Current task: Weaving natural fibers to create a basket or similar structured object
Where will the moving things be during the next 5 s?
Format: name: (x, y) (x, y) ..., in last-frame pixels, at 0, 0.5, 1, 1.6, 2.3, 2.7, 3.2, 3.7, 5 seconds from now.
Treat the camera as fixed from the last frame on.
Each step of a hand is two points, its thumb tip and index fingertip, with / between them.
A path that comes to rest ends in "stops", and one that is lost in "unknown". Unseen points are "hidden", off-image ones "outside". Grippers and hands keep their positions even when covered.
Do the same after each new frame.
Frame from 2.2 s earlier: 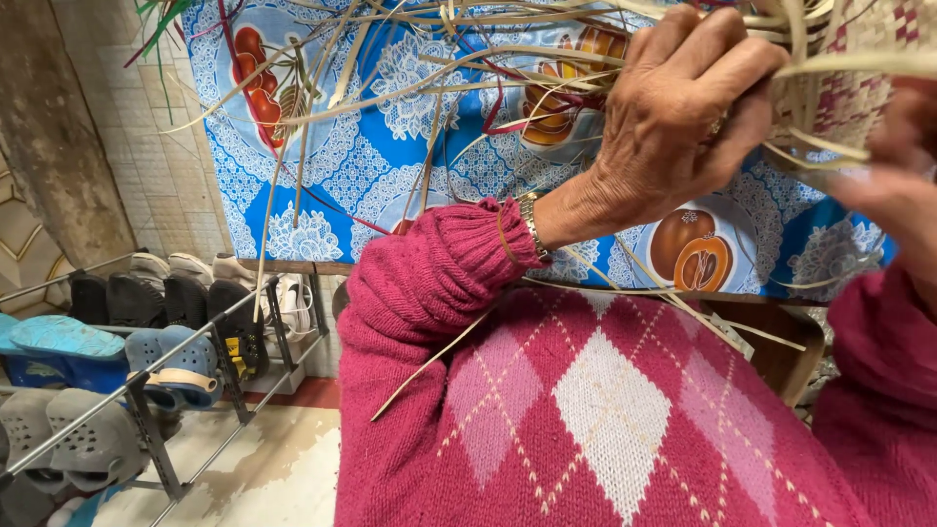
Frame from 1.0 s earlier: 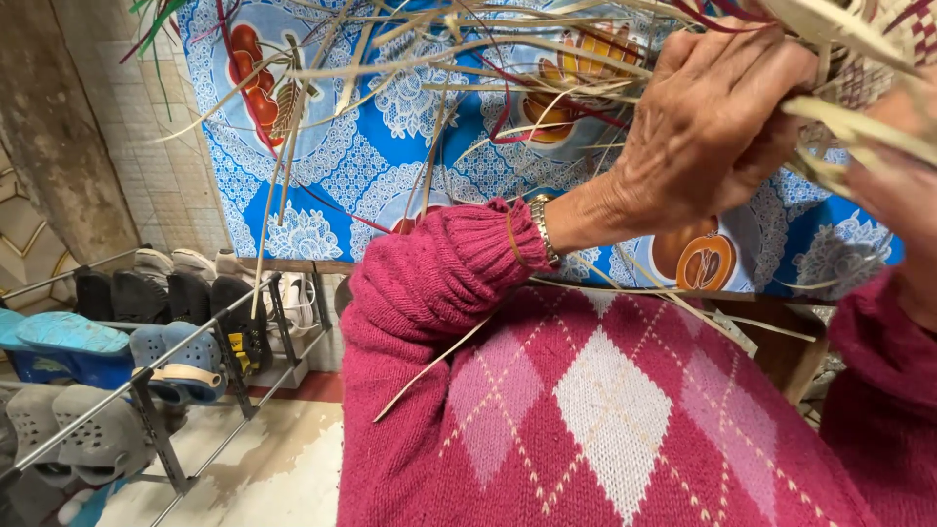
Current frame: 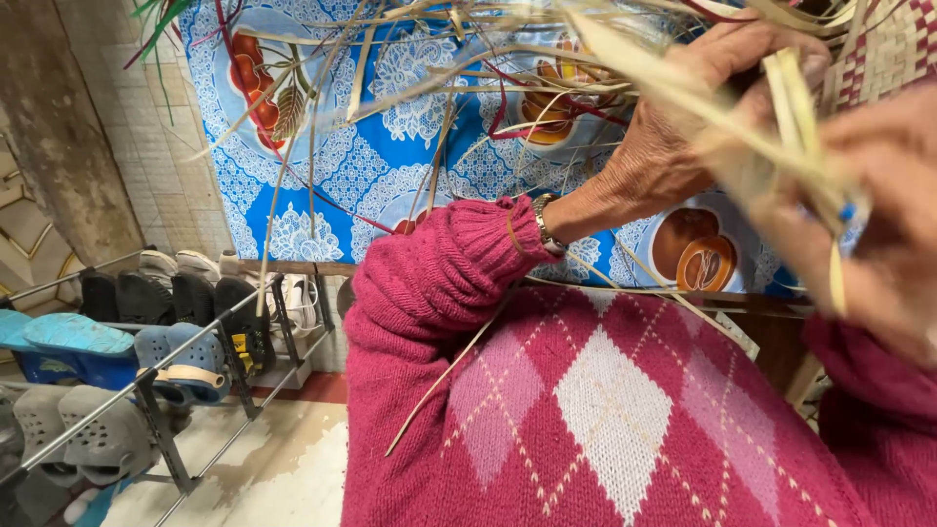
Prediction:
partly woven cream and magenta basket with loose fiber strands: (871, 66) (853, 80) (857, 66) (838, 76) (901, 86) (875, 109) (849, 101) (821, 117) (821, 128)
left hand: (801, 76)/(815, 49) (798, 112)/(821, 59) (806, 88)/(819, 41) (790, 47)/(806, 17) (813, 94)/(811, 72) (801, 97)/(784, 84) (795, 80)/(781, 32) (791, 81)/(781, 63) (788, 80)/(777, 69)
right hand: (775, 197)/(807, 167) (873, 133)/(867, 99) (874, 106)/(883, 114) (805, 69)/(826, 5) unknown

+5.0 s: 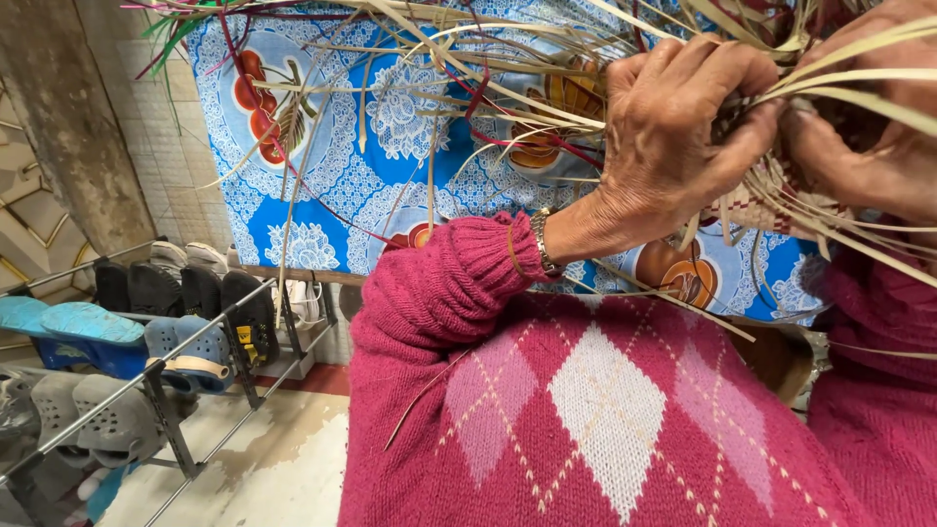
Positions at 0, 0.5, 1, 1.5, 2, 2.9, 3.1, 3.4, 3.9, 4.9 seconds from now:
partly woven cream and magenta basket with loose fiber strands: (805, 154) (830, 159) (822, 169) (783, 175) (779, 166) (798, 175) (790, 172) (799, 167) (813, 163) (836, 119)
left hand: (772, 107)/(761, 97) (791, 129)/(782, 117) (795, 117)/(760, 147) (725, 133)/(694, 138) (691, 142)/(686, 150) (711, 169)/(719, 163) (709, 167)/(717, 156) (718, 187)/(734, 168) (735, 170)/(739, 164) (730, 154)/(752, 147)
right hand: (801, 111)/(796, 80) (825, 174)/(841, 151) (920, 304)/(883, 242) (784, 168)/(795, 151) (817, 174)/(827, 111) (795, 217)/(778, 180) (732, 173)/(745, 122) (765, 204)/(744, 189) (747, 231)/(737, 195) (749, 177)/(765, 175)

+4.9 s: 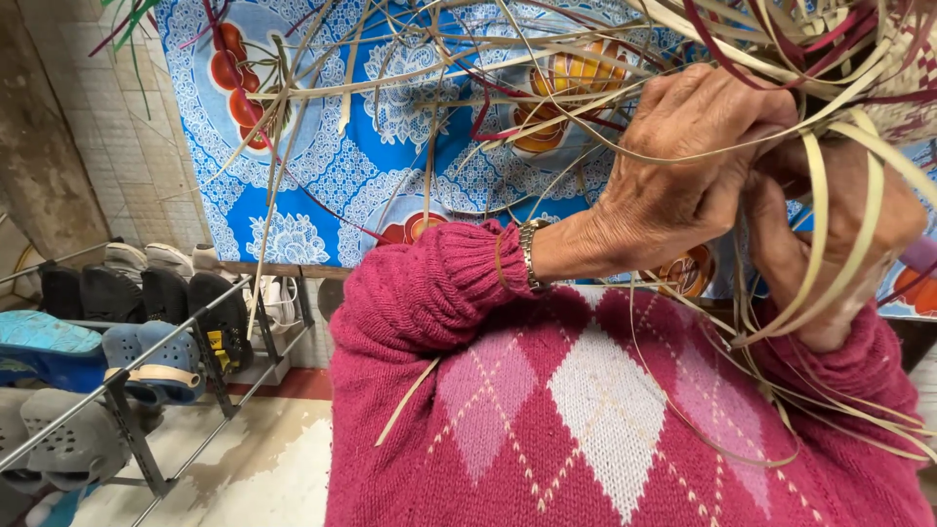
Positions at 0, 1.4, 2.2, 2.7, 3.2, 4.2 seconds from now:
partly woven cream and magenta basket with loose fiber strands: (864, 95) (867, 106) (863, 111) (856, 112) (861, 106) (856, 135)
left hand: (762, 131)/(780, 124) (790, 116)/(794, 124) (797, 117)/(801, 118) (809, 126)/(819, 117) (791, 110)/(827, 84) (811, 121)/(824, 128)
right hand: (767, 158)/(781, 156) (783, 190)/(794, 169) (874, 157)/(850, 155) (885, 158)/(859, 180) (842, 114)/(880, 74) (747, 245)/(755, 221)

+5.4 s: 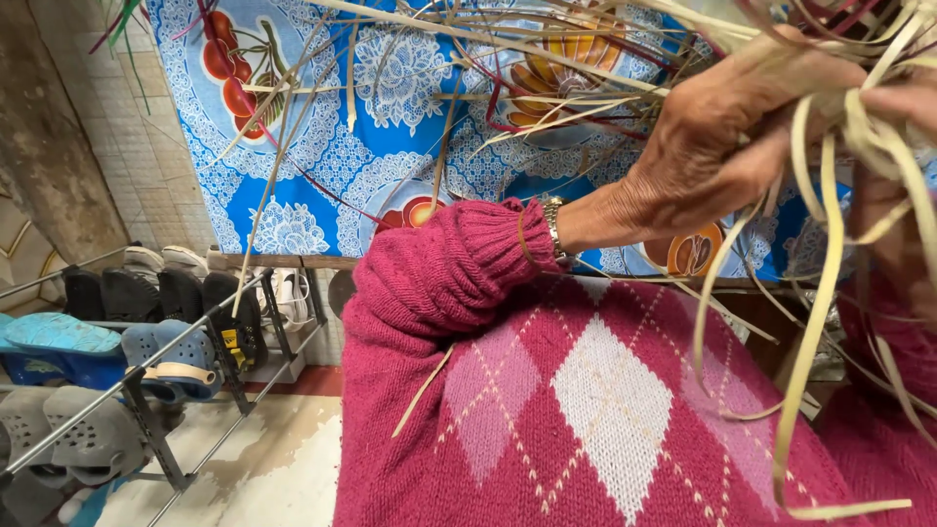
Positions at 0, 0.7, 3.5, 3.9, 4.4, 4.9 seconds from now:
partly woven cream and magenta basket with loose fiber strands: (864, 88) (870, 100) (846, 140) (815, 140) (839, 143) (829, 169)
left hand: (790, 114)/(858, 77) (836, 127)/(858, 95) (807, 112)/(810, 99) (788, 101)/(813, 65) (779, 99)/(751, 103) (834, 82)/(833, 108)
right hand: (853, 147)/(853, 112) (862, 155)/(861, 124) (846, 138)/(839, 103) (802, 99)/(820, 51) unknown

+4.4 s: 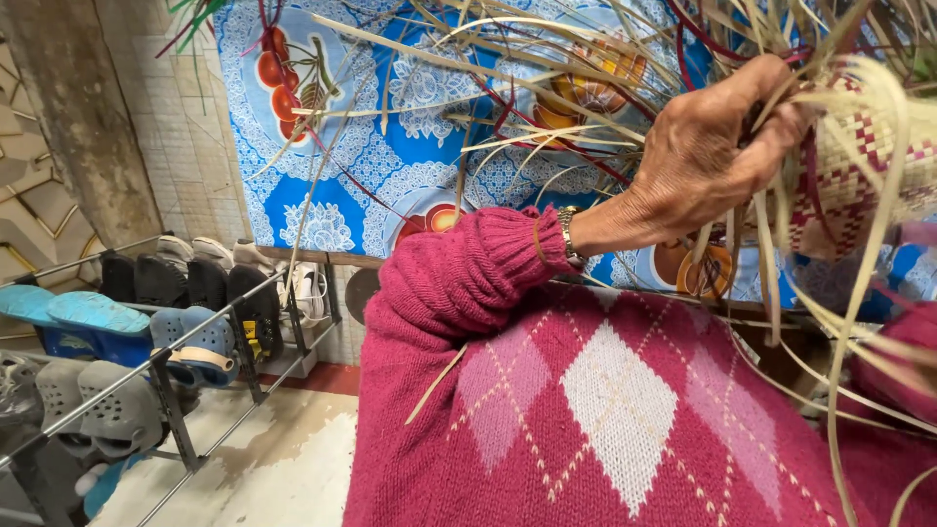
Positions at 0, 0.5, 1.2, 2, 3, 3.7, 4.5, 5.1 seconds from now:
partly woven cream and magenta basket with loose fiber strands: (849, 161) (841, 187) (850, 171) (845, 184) (849, 192) stops
left hand: (792, 117)/(764, 120) (843, 102)/(845, 128) (565, 94)/(610, 15) (737, 170)/(734, 183) (764, 179)/(766, 186) (770, 198)/(772, 176) (790, 176)/(801, 179) (802, 193)/(808, 178)

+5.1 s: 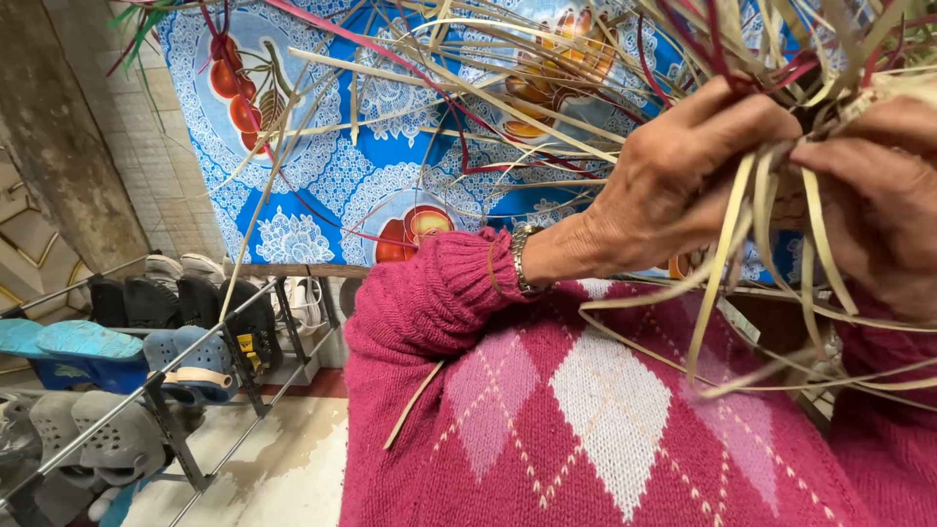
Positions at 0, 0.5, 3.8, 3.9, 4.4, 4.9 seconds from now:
partly woven cream and magenta basket with loose fiber strands: (834, 161) (833, 171) (820, 180) (829, 183) (821, 184) (833, 185)
left hand: (783, 163)/(789, 145) (768, 163)/(791, 147) (767, 164)/(788, 149) (797, 140)/(784, 171) (659, 175)/(688, 158) (769, 186)/(727, 161)
right hand: (818, 178)/(799, 143) (809, 208)/(803, 152) (775, 250)/(746, 225) (695, 334)/(698, 268) (742, 325)/(722, 249) (721, 314)/(716, 271)

